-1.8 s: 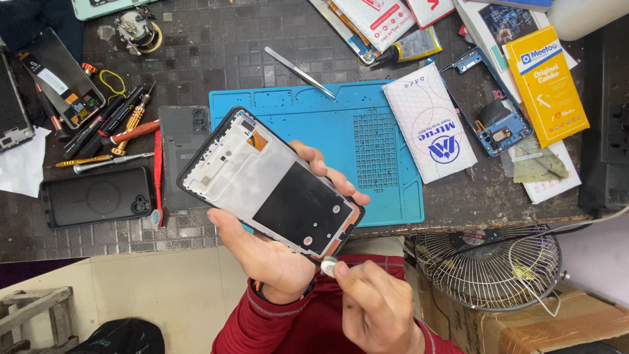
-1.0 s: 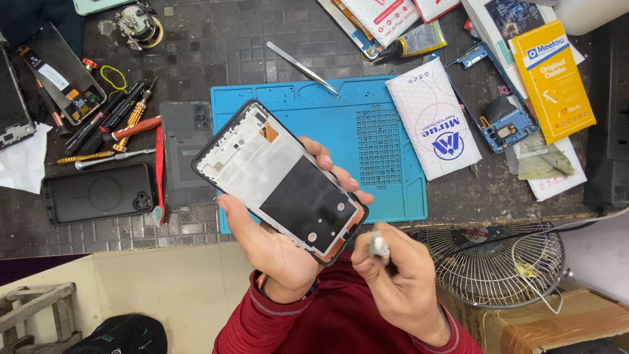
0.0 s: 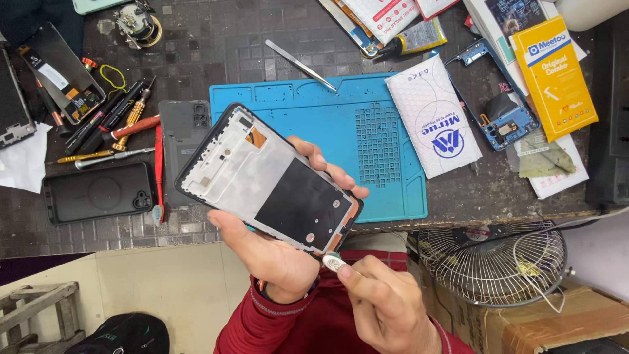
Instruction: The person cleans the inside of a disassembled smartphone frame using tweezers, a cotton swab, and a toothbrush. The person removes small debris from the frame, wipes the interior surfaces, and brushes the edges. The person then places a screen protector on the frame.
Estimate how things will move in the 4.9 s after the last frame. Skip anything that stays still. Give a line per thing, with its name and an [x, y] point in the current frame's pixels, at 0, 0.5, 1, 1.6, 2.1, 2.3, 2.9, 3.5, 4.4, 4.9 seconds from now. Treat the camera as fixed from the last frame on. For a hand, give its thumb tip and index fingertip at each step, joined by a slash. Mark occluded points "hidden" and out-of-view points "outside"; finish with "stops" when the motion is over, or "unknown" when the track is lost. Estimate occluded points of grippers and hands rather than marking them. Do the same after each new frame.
silver and black smartphone frame: [269, 181] [268, 190] [268, 187] [263, 184] [270, 198] [276, 197] [279, 187] [275, 191] [296, 197] [295, 187]
orange and white toothbrush: [337, 265] [344, 259] [342, 258] [390, 291] [343, 281] [330, 272] [317, 255] [350, 275] [319, 261] [455, 209]
left hand: [201, 215]/[291, 140] [198, 225]/[291, 147] [199, 225]/[291, 148] [185, 212]/[291, 163] [185, 231]/[305, 191] [203, 239]/[318, 183] [217, 232]/[315, 164] [199, 229]/[311, 166] [249, 253]/[324, 164] [249, 182]/[286, 144]
right hand: [356, 276]/[348, 261] [358, 264]/[354, 253] [358, 266]/[349, 253] [391, 303]/[403, 297] [359, 291]/[358, 283] [350, 288]/[342, 277] [351, 284]/[332, 261] [370, 291]/[364, 281] [350, 281]/[335, 265] [439, 205]/[452, 195]

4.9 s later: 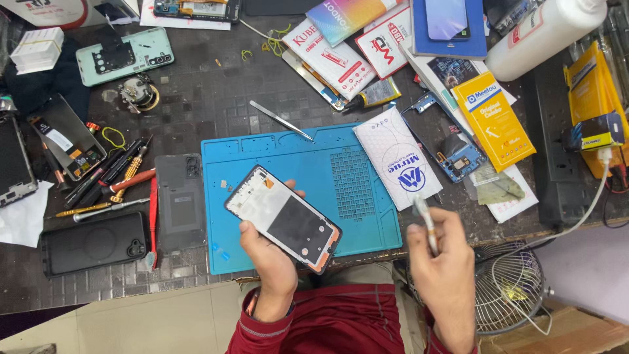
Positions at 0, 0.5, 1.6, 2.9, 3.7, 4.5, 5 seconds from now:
silver and black smartphone frame: [283, 219] [306, 212] [347, 290] [308, 214] [311, 209] stops
orange and white toothbrush: [430, 232] [486, 200] [408, 247] [408, 218] [438, 146] stops
metal tweezers: [281, 120] [281, 120] [281, 120] [281, 120] [282, 108] [366, 233] [361, 240]
left hand: [242, 216]/[274, 181] [284, 208]/[298, 194] [288, 243]/[349, 241] [317, 222]/[323, 214] [312, 200]/[306, 208] stops
right hand: [415, 229]/[426, 219] [467, 178]/[474, 168] [386, 254]/[390, 209] [400, 222]/[416, 205] [297, 126]/[298, 108] [352, 232]/[357, 224] [350, 236]/[356, 230]

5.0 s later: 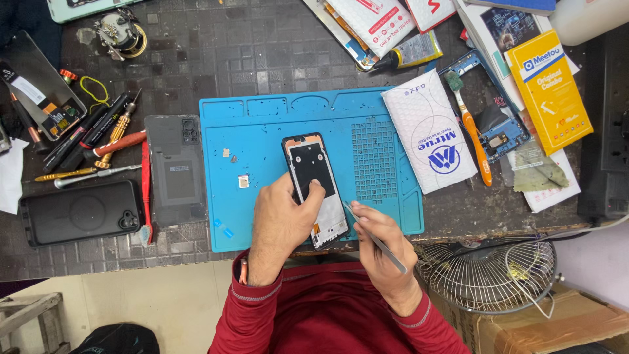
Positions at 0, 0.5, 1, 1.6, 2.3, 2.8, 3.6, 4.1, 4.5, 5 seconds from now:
metal tweezers: [375, 238] [366, 241] [368, 227] [365, 199] [363, 180] [363, 179] [361, 161] [349, 127] [356, 143] [353, 137]
right hand: [357, 223]/[366, 219] [354, 222]/[352, 215] [357, 213]/[355, 205] [355, 196]/[353, 189] [351, 180]/[350, 172] [348, 173]/[348, 165] [343, 157]/[340, 151] [337, 137]/[336, 132] [345, 155]/[345, 148] [345, 155]/[344, 146]

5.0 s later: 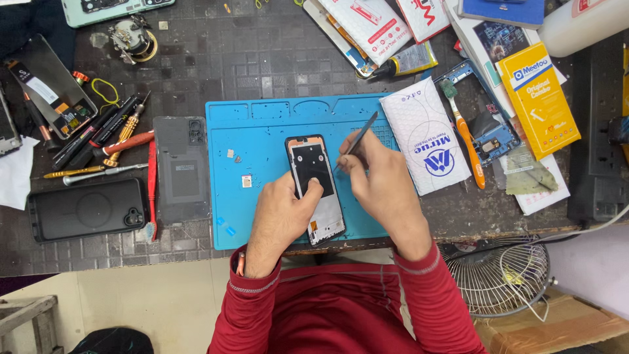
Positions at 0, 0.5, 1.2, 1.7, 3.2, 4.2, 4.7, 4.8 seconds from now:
orange and white toothbrush: [464, 132] [464, 132] [468, 124] [518, 111] [365, 217] [358, 180] stops
metal tweezers: [357, 140] [352, 106] [321, 74] stops
right hand: [349, 156]/[348, 147] [341, 135]/[348, 118] [466, 131]/[476, 125] [507, 126]/[523, 119] [371, 240]/[348, 183] [364, 203]/[345, 156] stops

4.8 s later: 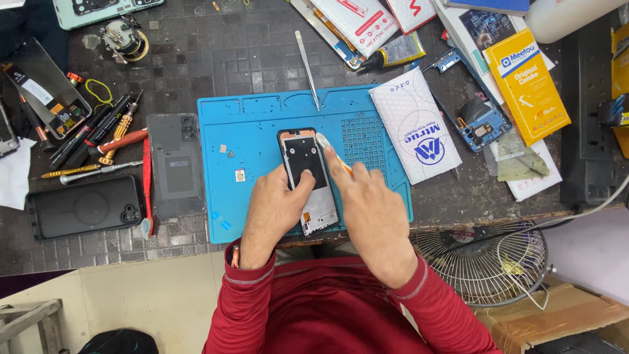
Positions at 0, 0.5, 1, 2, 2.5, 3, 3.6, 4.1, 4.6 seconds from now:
silver and black smartphone frame: [309, 182] [308, 184] [309, 184] [307, 183] [290, 164] [303, 193] [320, 231] [339, 268] [349, 268]
orange and white toothbrush: [347, 169] [347, 172] [359, 191] [389, 278] [374, 258] [419, 242] [405, 289] [424, 255] [452, 261]
left hand: [307, 172]/[305, 180] [308, 173]/[304, 182] [308, 174]/[306, 182] [306, 174]/[306, 179] [292, 161]/[291, 170] [302, 185]/[302, 204] [315, 218]/[321, 225] [334, 253]/[342, 261] [344, 252]/[350, 257]
right hand: [355, 193]/[333, 146] [358, 197]/[333, 150] [373, 218]/[345, 170] [395, 295]/[359, 237] [371, 272]/[345, 230] [412, 259]/[421, 226] [393, 295]/[377, 286] [411, 254]/[398, 251] [421, 257]/[414, 258]

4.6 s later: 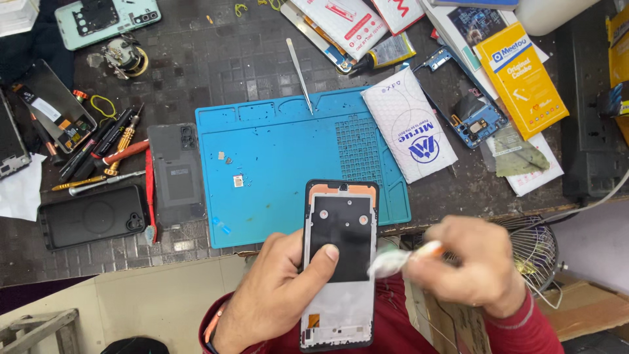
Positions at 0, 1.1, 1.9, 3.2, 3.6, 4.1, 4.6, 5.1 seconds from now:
silver and black smartphone frame: [339, 265] [306, 183] [311, 181] [296, 162] stops
orange and white toothbrush: [432, 251] [468, 110] stops
white Mtrue padded sleeve: [409, 124] [409, 124] [413, 122] [306, 225] [302, 231] [287, 229] [231, 213] [186, 40]
phone screen with pink protective film: hidden hidden hidden hidden hidden hidden [348, 210] [370, 182]
left hand: [333, 248]/[342, 255] [307, 174]/[299, 183] [312, 192]/[282, 169] [325, 289]/[322, 183] [323, 287]/[311, 191] [297, 295]/[289, 179] [224, 289]/[214, 165] [110, 53]/[171, 16]
right hand: [413, 253]/[403, 253] [446, 150]/[458, 133] [425, 151]/[457, 140] [348, 201]/[332, 193] [353, 204]/[338, 197] [358, 206]/[338, 198] [381, 200]/[364, 186] [423, 190]/[404, 173]

